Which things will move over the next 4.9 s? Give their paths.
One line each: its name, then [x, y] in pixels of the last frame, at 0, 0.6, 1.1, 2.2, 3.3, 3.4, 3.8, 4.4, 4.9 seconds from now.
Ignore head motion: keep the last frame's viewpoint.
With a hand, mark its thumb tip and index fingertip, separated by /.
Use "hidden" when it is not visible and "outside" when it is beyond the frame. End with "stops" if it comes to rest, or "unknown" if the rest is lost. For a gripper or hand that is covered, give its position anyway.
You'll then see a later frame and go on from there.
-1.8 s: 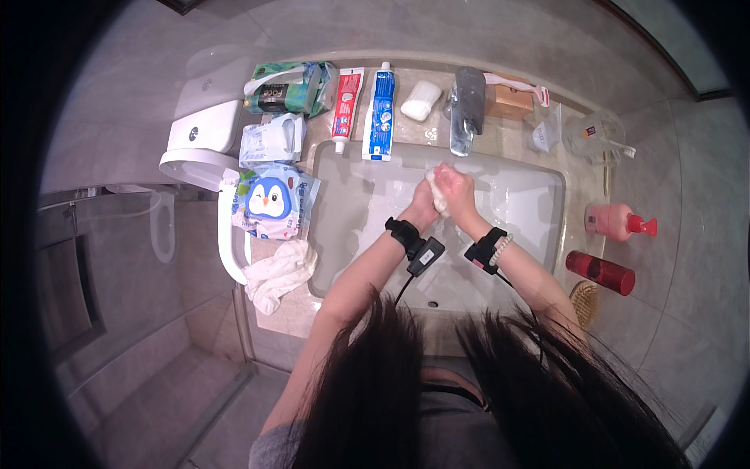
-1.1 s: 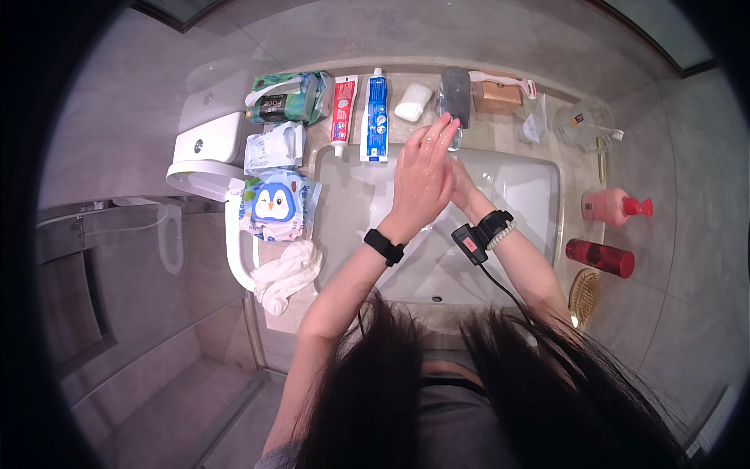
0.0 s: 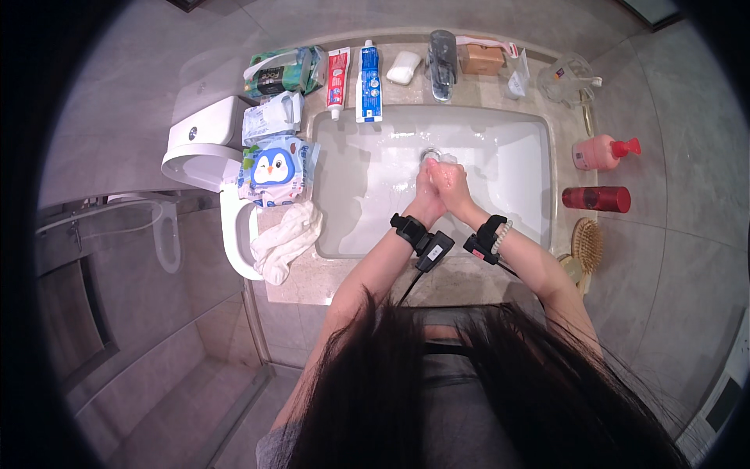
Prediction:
wet white sock: hidden [432, 146] [438, 142] [432, 143] [411, 142] [409, 142] [407, 135] [410, 150] [423, 148]
left hand: [428, 159]/[452, 164] [421, 124]/[437, 125] [427, 121]/[442, 119] [424, 121]/[435, 124] [403, 129]/[410, 121] [397, 133]/[402, 122] [390, 140]/[389, 142] [388, 162]/[388, 146] [419, 162]/[426, 153]
right hand: [426, 167]/[425, 173] [463, 89]/[456, 86] [446, 124]/[443, 119] [433, 134]/[431, 126] [435, 138]/[417, 141] [430, 143]/[417, 143] [431, 122]/[430, 127] [443, 131]/[442, 137] [442, 153]/[441, 156]

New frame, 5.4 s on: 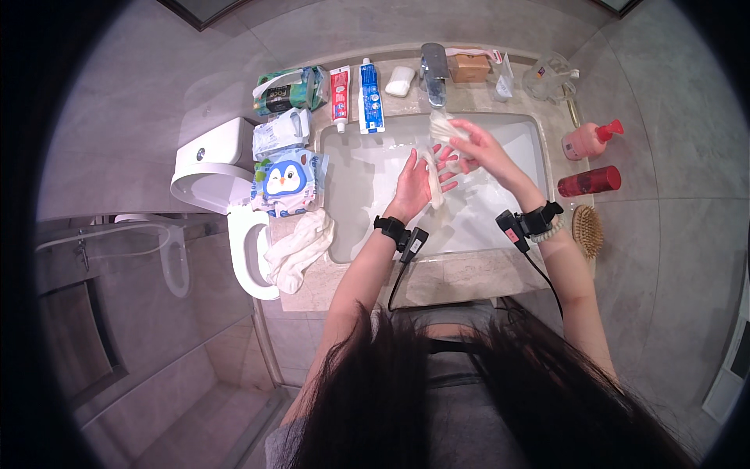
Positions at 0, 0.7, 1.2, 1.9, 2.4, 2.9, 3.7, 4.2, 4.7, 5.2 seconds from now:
wet white sock: [437, 147] [438, 152] [423, 152] [432, 147] [419, 139] [431, 145] [428, 146] [436, 157] [421, 151] [429, 148]
left hand: [414, 149]/[444, 147] [447, 160]/[453, 163] [409, 161]/[421, 162] [418, 127]/[428, 135] [411, 135]/[415, 136] [417, 139]/[430, 133] [402, 136]/[420, 128] [424, 134]/[442, 133] [409, 142]/[412, 138] [397, 146]/[402, 144]
right hand: [454, 140]/[443, 130] [427, 129]/[423, 128] [446, 108]/[438, 111] [445, 135]/[440, 140] [427, 141]/[430, 138] [439, 116]/[436, 108] [430, 126]/[414, 127] [424, 135]/[424, 140] [431, 146]/[421, 142] [431, 133]/[423, 135]

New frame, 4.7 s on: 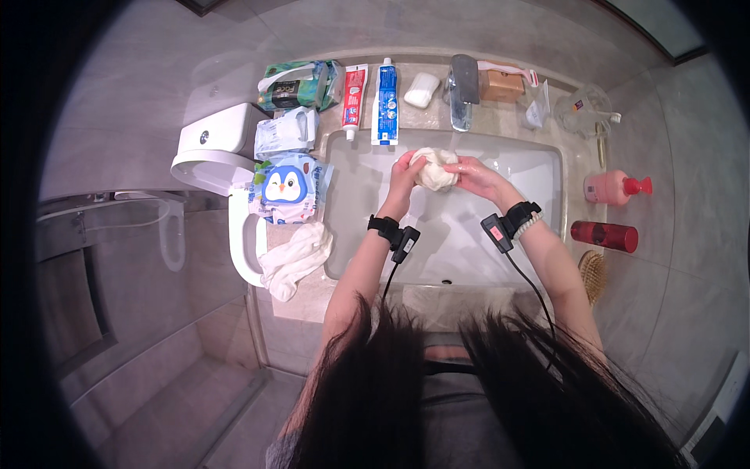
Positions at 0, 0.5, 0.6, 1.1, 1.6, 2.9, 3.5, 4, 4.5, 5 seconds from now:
wet white sock: [435, 169] [443, 167] [447, 170] [439, 165] [442, 169] [429, 161] [382, 167] [412, 168] [413, 167] [405, 167]
left hand: [423, 157]/[427, 152] [410, 162]/[415, 158] [420, 165]/[428, 165] [438, 166]/[433, 165] [437, 161]/[435, 158] [404, 179]/[401, 165] [380, 172]/[379, 159] [378, 165]/[386, 150] [371, 164]/[381, 149] [349, 148]/[362, 135]
right hand: [446, 165]/[436, 157] [448, 152]/[439, 151] [447, 149]/[435, 151] [442, 161]/[436, 144] [453, 158]/[450, 160] [451, 150]/[447, 147] [454, 184]/[450, 172] [426, 177]/[427, 173] [438, 187]/[437, 177] [446, 181]/[436, 181]

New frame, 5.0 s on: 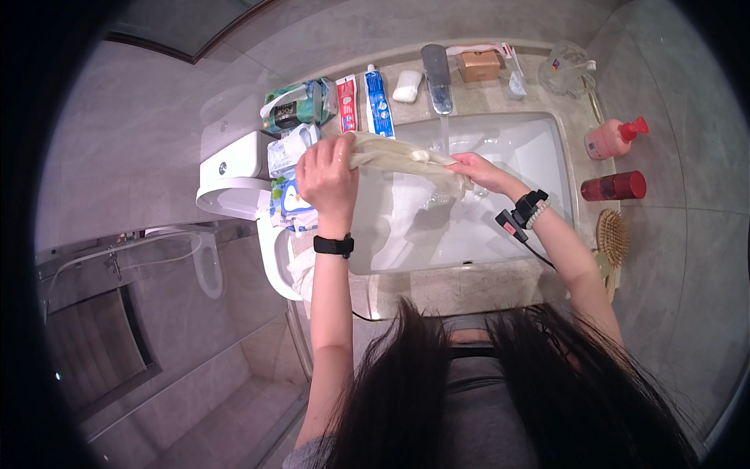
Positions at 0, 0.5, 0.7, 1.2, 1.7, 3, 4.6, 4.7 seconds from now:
wet white sock: [402, 158] [432, 155] [439, 153] [440, 152] [443, 158] [455, 171] [445, 163] [443, 163]
left hand: [344, 149]/[351, 135] [398, 188]/[387, 179] [429, 182]/[411, 161] [440, 165]/[449, 165] [454, 163]/[453, 158] [440, 152]/[457, 151] [435, 155]/[444, 155] [431, 156]/[441, 155]
right hand: [447, 166]/[440, 169] [445, 128]/[444, 128] [426, 127]/[429, 136] [453, 132]/[449, 138] [463, 139]/[461, 129] [445, 149]/[432, 140] [439, 145]/[446, 146] [438, 147]/[445, 147]

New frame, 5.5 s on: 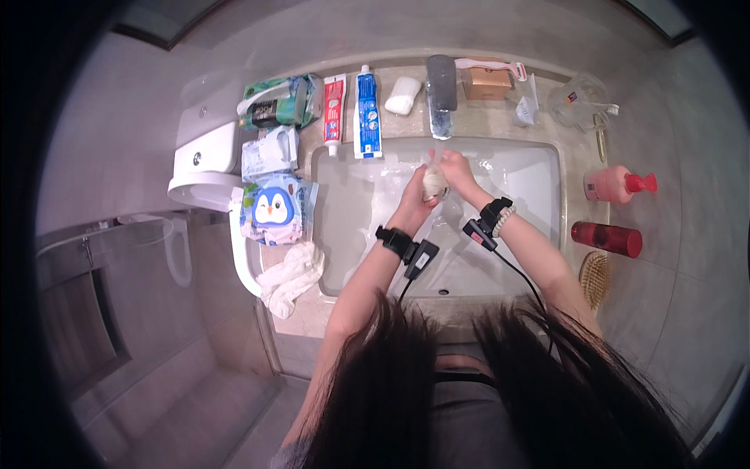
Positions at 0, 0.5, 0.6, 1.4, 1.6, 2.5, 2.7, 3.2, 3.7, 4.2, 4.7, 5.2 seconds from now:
wet white sock: [434, 182] [427, 172] [424, 172] [400, 161] [408, 173] [426, 184] [425, 169] [430, 182] [431, 183] [430, 179] [413, 176] [426, 175]
left hand: [421, 165]/[432, 172] [423, 180]/[416, 163] [431, 181]/[425, 159] [368, 170]/[377, 170] [379, 185]/[386, 189] [413, 175]/[425, 172] [425, 166]/[432, 163] [415, 175]/[431, 179] [418, 170]/[435, 167] [413, 167]/[425, 168] [396, 178]/[394, 175] [422, 173]/[420, 169]
right hand: [430, 159]/[432, 161] [424, 156]/[420, 163] [420, 157]/[420, 165] [448, 158]/[442, 162] [433, 149]/[431, 154] [425, 160]/[421, 168] [445, 175]/[442, 168] [439, 157]/[431, 152] [422, 167]/[417, 169] [439, 148]/[430, 153] [430, 164]/[426, 157] [429, 171]/[428, 157]

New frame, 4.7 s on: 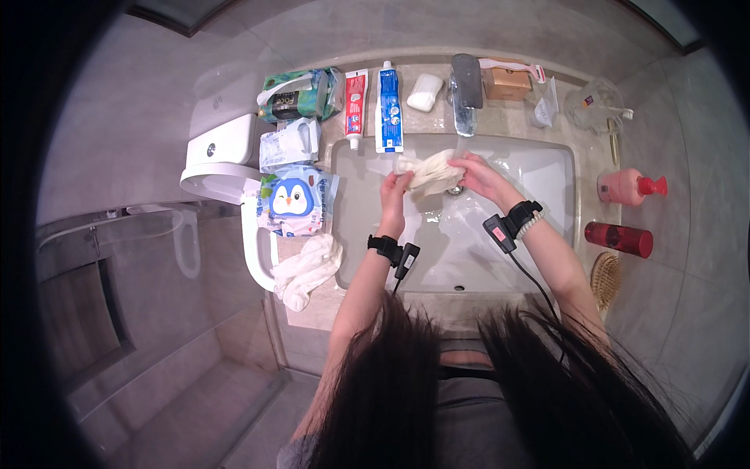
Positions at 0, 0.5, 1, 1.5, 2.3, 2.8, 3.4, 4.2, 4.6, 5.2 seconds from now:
wet white sock: [431, 172] [444, 172] [429, 164] [443, 185] [443, 174] [436, 185] [450, 179] [418, 171] [437, 173] [447, 180]
left hand: [415, 174]/[412, 171] [441, 169]/[439, 165] [406, 157]/[409, 165] [419, 167]/[442, 171] [426, 161]/[434, 168] [432, 170]/[447, 174] [456, 189]/[451, 186] [397, 182]/[398, 185] [419, 167]/[439, 165] [419, 158]/[437, 151]
right hand: [449, 162]/[445, 154] [448, 168]/[446, 155] [460, 170]/[462, 171] [442, 165]/[434, 167] [453, 151]/[451, 159] [447, 175]/[442, 165] [456, 161]/[441, 156] [455, 167]/[451, 159] [453, 159]/[442, 152] [447, 159]/[440, 157]

